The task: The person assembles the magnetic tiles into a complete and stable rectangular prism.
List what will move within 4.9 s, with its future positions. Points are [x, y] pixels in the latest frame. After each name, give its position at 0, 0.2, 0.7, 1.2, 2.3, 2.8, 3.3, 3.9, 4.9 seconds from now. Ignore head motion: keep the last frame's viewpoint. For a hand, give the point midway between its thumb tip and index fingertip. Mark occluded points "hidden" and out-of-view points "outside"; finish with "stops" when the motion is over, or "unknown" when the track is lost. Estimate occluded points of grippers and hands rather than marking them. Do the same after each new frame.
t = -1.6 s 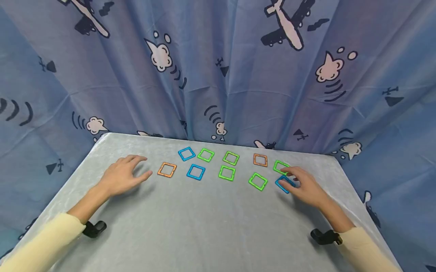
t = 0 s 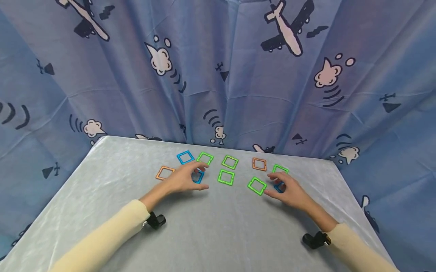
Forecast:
green square magnetic tile: [226, 178] [226, 178] [226, 178] [226, 178] [226, 178] [224, 178] [219, 179] stops
green square magnetic tile: [257, 186] [257, 186] [257, 186] [257, 186] [256, 185] [255, 185] [252, 184] [242, 183] [232, 182]
left hand: [216, 176] [222, 175] [229, 173] [231, 175] [232, 176] [229, 177] [225, 178] stops
right hand: [273, 184] [273, 185] [269, 183] [266, 186] [264, 187] [263, 187] [260, 185] [250, 184] [240, 182]

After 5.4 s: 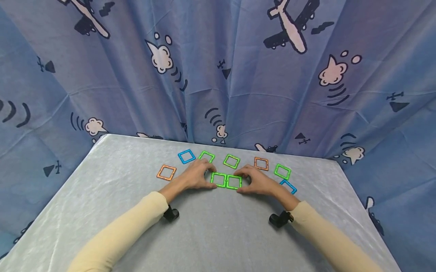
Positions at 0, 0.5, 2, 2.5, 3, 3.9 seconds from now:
left hand: [224, 179] [217, 177] [201, 174] [201, 173] [201, 173] [206, 171]

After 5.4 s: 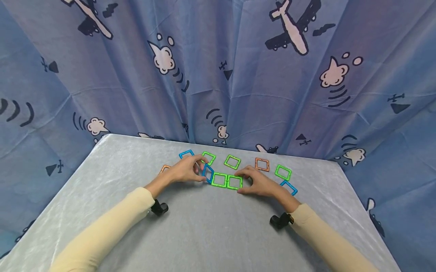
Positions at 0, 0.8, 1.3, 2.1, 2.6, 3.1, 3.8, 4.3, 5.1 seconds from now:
right hand: [242, 183] [243, 183] [243, 183] [242, 183] [242, 183] [249, 178] [267, 174] [286, 181] [299, 191]

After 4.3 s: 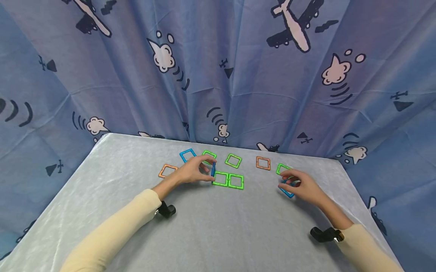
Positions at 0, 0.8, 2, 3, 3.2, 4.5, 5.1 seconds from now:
blue square magnetic tile: [288, 188] [288, 188] [287, 178] [264, 170] [261, 171] [239, 163] [234, 161]
right hand: [287, 180] [300, 190] [297, 181] [275, 171] [272, 171] [250, 161] [249, 162]

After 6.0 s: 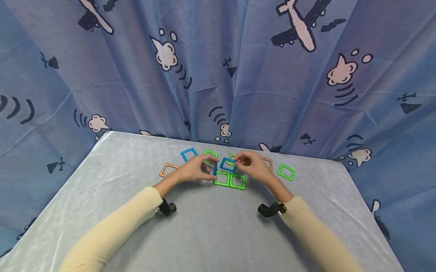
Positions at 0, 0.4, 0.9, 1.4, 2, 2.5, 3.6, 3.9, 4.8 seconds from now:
right hand: [242, 162] [238, 164] [237, 164] [236, 164] [237, 166] [236, 166] [259, 163] [269, 165] [298, 168]

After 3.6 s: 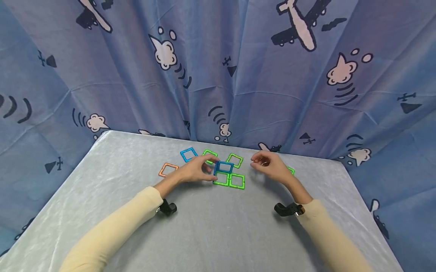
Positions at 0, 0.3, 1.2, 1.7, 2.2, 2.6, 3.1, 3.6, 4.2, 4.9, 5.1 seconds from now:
green square magnetic tile: [291, 171] [291, 171] [291, 171] [291, 171] [291, 171] [288, 172] [289, 173] [289, 172] [288, 172] [271, 166] [264, 164]
right hand: [259, 163] [269, 165] [297, 168] [300, 167] [297, 170] [297, 171] [298, 172] [299, 171] [302, 168] [285, 162] [278, 162]

